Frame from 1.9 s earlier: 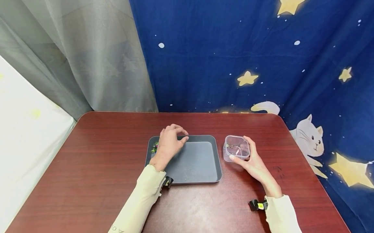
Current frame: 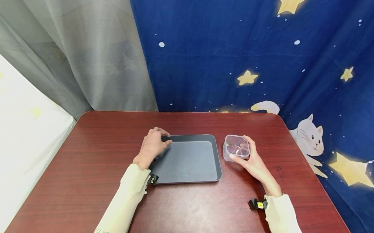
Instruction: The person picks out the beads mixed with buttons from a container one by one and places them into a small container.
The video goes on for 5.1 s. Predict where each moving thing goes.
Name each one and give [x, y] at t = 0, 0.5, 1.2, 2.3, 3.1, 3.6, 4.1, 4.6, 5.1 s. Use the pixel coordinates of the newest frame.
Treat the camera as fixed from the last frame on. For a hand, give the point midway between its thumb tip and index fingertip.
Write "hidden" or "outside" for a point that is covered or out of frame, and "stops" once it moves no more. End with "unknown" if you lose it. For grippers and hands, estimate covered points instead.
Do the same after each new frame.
left hand: [166, 139] [158, 140] [154, 141] [149, 150] [151, 150] [152, 148] [154, 144] [155, 139] [163, 136]

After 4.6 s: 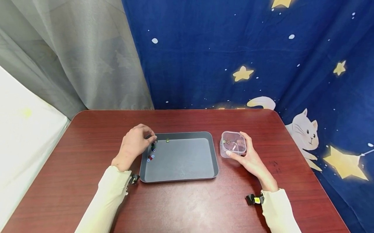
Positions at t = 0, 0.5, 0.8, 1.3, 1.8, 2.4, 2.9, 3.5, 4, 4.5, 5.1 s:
left hand: [151, 138] [159, 134] [165, 134] [175, 134] [183, 135] [192, 137] [196, 137] [200, 135] [203, 136] [207, 137] [213, 138]

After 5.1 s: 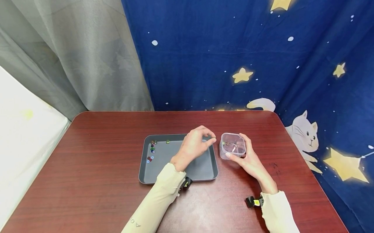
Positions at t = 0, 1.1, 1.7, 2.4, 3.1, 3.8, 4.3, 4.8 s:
yellowish glass bead: hidden [223, 143] [217, 160] [217, 160] hidden hidden hidden hidden
left hand: [212, 139] [220, 143] [219, 144] [220, 155] [219, 170] [222, 166] [223, 165] [220, 150]

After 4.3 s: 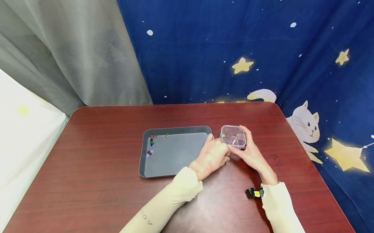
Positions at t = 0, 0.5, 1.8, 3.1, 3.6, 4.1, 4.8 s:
left hand: [224, 159] [220, 144] [220, 140] [174, 132] [151, 135] [146, 136] [146, 139]

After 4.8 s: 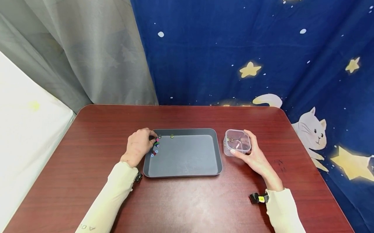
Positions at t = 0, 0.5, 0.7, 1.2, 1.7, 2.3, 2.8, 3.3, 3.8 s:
left hand: [151, 139] [152, 139] [153, 136] [159, 129] [175, 125] [195, 130] [206, 132] [221, 134] [225, 137]

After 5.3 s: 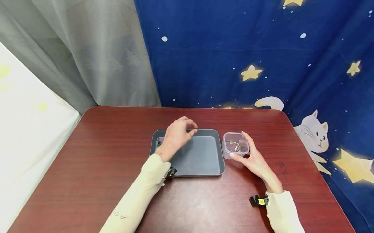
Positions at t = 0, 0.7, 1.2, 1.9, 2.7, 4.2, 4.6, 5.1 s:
left hand: [193, 130] [165, 133] [168, 137] [172, 138] [170, 139] [201, 129] [218, 135] [228, 140]

